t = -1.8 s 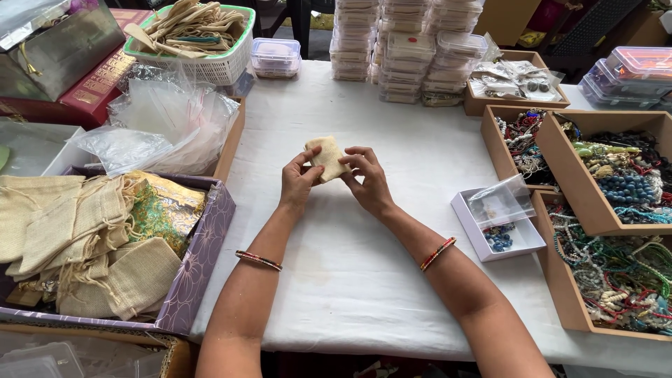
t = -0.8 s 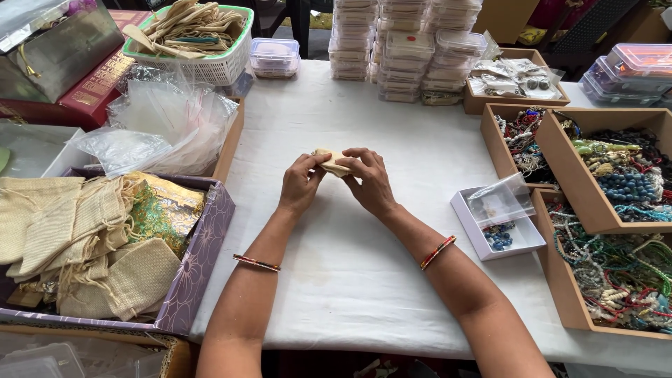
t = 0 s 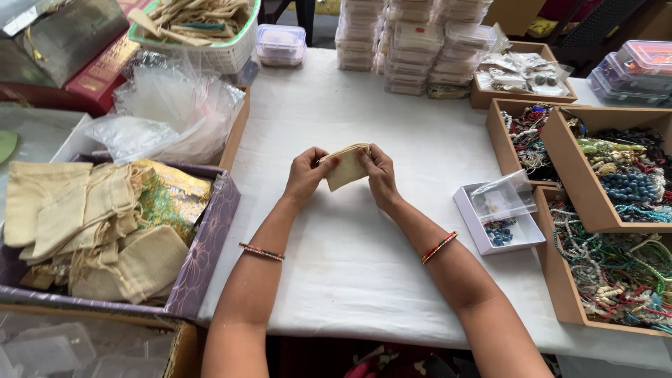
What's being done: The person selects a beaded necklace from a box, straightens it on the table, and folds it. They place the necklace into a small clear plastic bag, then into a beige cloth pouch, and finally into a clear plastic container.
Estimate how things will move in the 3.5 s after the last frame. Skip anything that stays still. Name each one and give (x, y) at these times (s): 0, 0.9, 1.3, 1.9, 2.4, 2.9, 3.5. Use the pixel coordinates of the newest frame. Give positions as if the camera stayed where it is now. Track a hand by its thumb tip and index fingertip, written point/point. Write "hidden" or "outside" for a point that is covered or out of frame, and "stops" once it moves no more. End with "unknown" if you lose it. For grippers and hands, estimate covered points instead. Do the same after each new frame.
folded beige cloth pouch: (346, 166) (360, 165) (355, 158) (359, 144) (353, 138) (355, 156) (357, 155)
left hand: (339, 158)/(334, 161) (349, 169)/(359, 154) (343, 162)/(350, 146) (350, 152)/(354, 135) (345, 149)/(343, 129) (348, 146)/(345, 141) (272, 131)/(268, 117)
right hand: (361, 148)/(354, 156) (379, 140)/(363, 143) (357, 154)/(354, 154) (353, 154)/(356, 137) (346, 164)/(352, 141) (366, 143)/(368, 146) (359, 150)/(360, 151)

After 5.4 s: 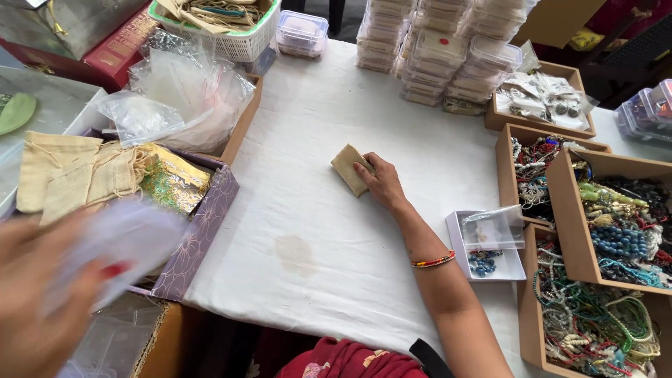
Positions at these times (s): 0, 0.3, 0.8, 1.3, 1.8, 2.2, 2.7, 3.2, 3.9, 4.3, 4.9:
folded beige cloth pouch: (352, 170) (367, 154) (380, 142) (374, 150) (374, 136) (356, 151) (358, 146) (348, 176) (349, 178) (351, 178) (347, 173)
clear plastic container with red sticker: (118, 255) (333, 176) (341, 171) (333, 166) (345, 160) (335, 158) (347, 170) (348, 176) (350, 178) (351, 178) (347, 171)
left hand: (92, 256)/(91, 214) (340, 161)/(340, 152) (345, 192)/(342, 145) (333, 153)/(322, 143) (351, 192)/(341, 143) (340, 170)/(321, 140) (341, 192)/(335, 137) (333, 199)/(347, 152) (335, 171)/(338, 168) (347, 178)/(337, 157) (339, 193)/(340, 166)
right hand: (355, 165)/(358, 164) (378, 153)/(383, 144) (387, 151)/(379, 148) (375, 158)/(373, 153) (384, 151)/(374, 138) (360, 167)/(360, 158) (369, 158)/(366, 150) (358, 167)/(349, 158) (360, 169)/(363, 168) (368, 154)/(384, 148) (347, 192)/(350, 173)

